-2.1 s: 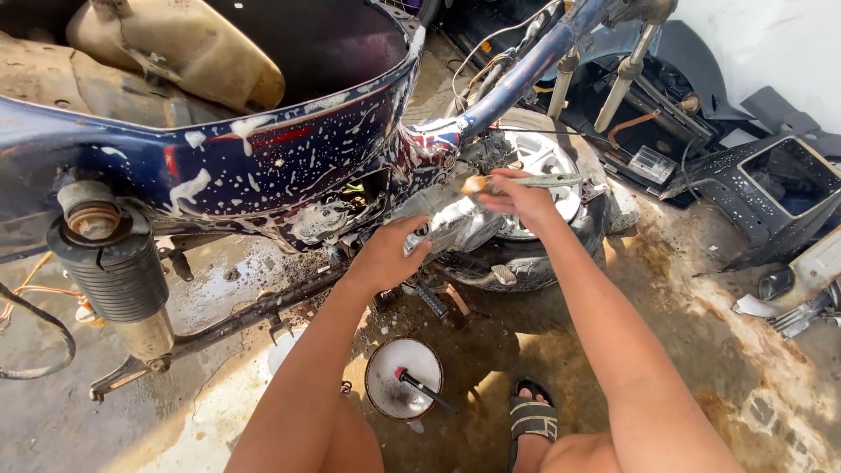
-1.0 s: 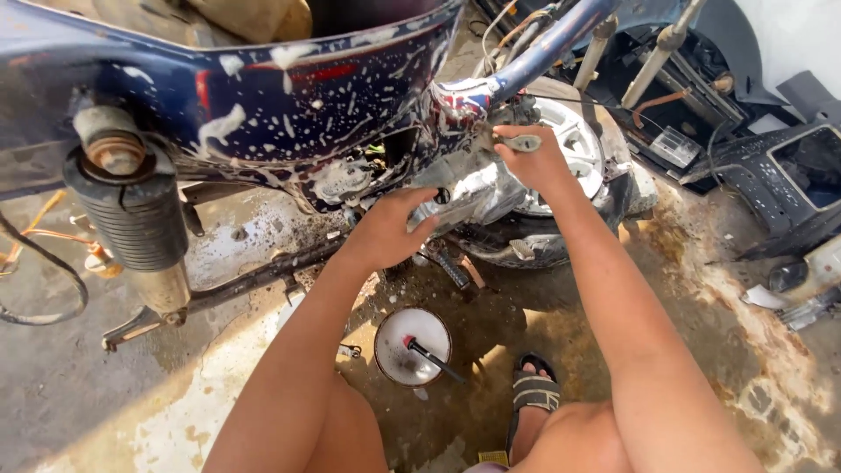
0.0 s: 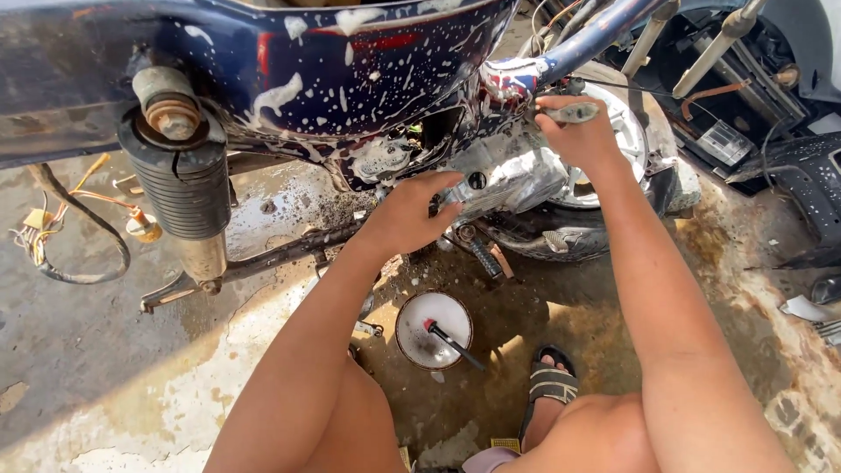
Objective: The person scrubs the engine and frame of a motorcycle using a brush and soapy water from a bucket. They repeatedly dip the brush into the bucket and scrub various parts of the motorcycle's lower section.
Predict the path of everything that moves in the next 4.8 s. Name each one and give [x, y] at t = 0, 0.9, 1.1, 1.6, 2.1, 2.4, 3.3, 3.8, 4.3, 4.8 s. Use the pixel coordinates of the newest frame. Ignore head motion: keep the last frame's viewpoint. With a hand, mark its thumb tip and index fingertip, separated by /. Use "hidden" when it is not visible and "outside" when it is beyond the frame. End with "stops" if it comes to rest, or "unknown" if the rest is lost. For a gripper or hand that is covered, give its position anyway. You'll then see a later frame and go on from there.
paintbrush with pale handle: [566, 113] [562, 112] [567, 113] [580, 126] [595, 141] [576, 138] [586, 187] [531, 222] [528, 257] [480, 266]
left hand: [454, 204]/[464, 171] [447, 206]/[455, 176] [441, 208]/[447, 180] [439, 207]/[446, 178] [399, 215]/[409, 187] [384, 223]/[394, 195] [402, 223]/[414, 193] [419, 260]/[433, 230] [471, 287]/[488, 250] [460, 290]/[458, 271]
right hand: [543, 130]/[539, 113] [538, 126]/[535, 109] [549, 129]/[544, 114] [558, 139]/[553, 124] [569, 147]/[566, 130] [560, 148]/[559, 143] [557, 180]/[555, 171] [510, 205]/[505, 207] [520, 242]/[540, 222] [466, 251]/[476, 226]

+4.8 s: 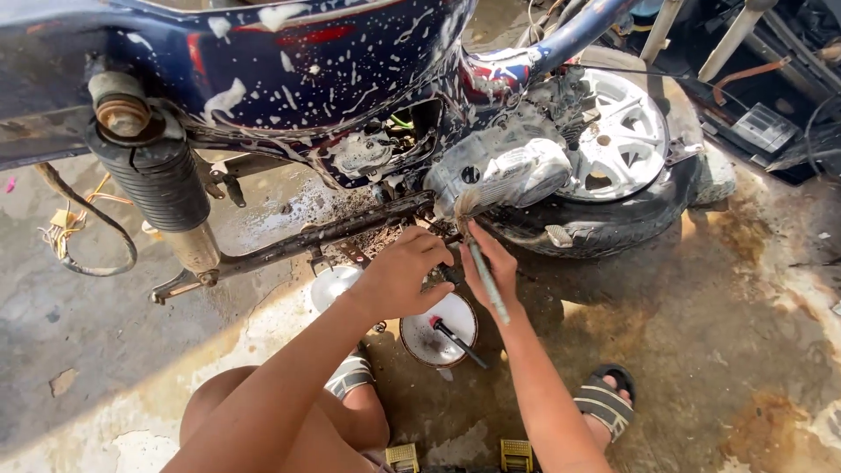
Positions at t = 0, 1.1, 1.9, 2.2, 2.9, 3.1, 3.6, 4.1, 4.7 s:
paintbrush with pale handle: [480, 260] [490, 249] [512, 242] [488, 246] [513, 239] [510, 239] [508, 243] [506, 245] [498, 251]
right hand: [466, 245]/[474, 220] [479, 232]/[485, 217] [495, 229]/[492, 211] [476, 231]/[474, 217] [488, 223]/[485, 209] [480, 228]/[477, 214] [485, 228]/[483, 216] [490, 229]/[488, 213] [477, 234]/[475, 221]

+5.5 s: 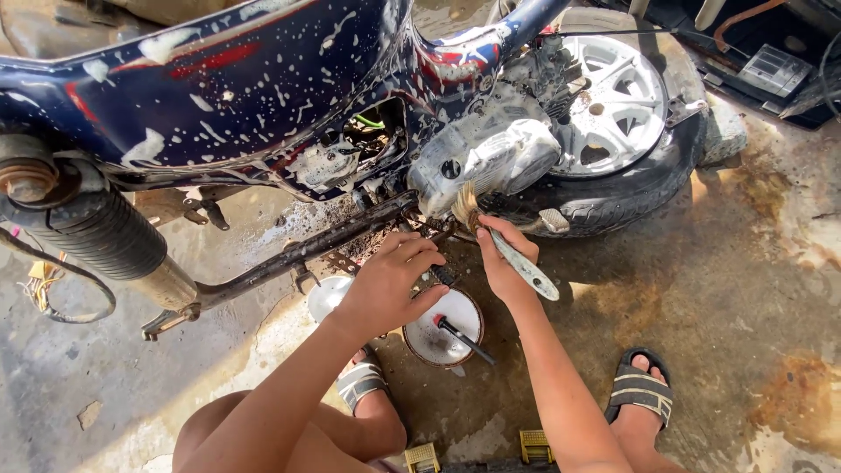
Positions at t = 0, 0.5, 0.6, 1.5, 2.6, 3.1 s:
paintbrush with pale handle: [503, 246] [487, 252] [497, 244] [511, 236] [519, 224] [511, 222]
right hand: [487, 226]/[484, 216] [462, 230]/[461, 219] [477, 220]/[475, 211] [489, 215]/[485, 206] [495, 201]/[489, 198] [486, 202]/[481, 195]

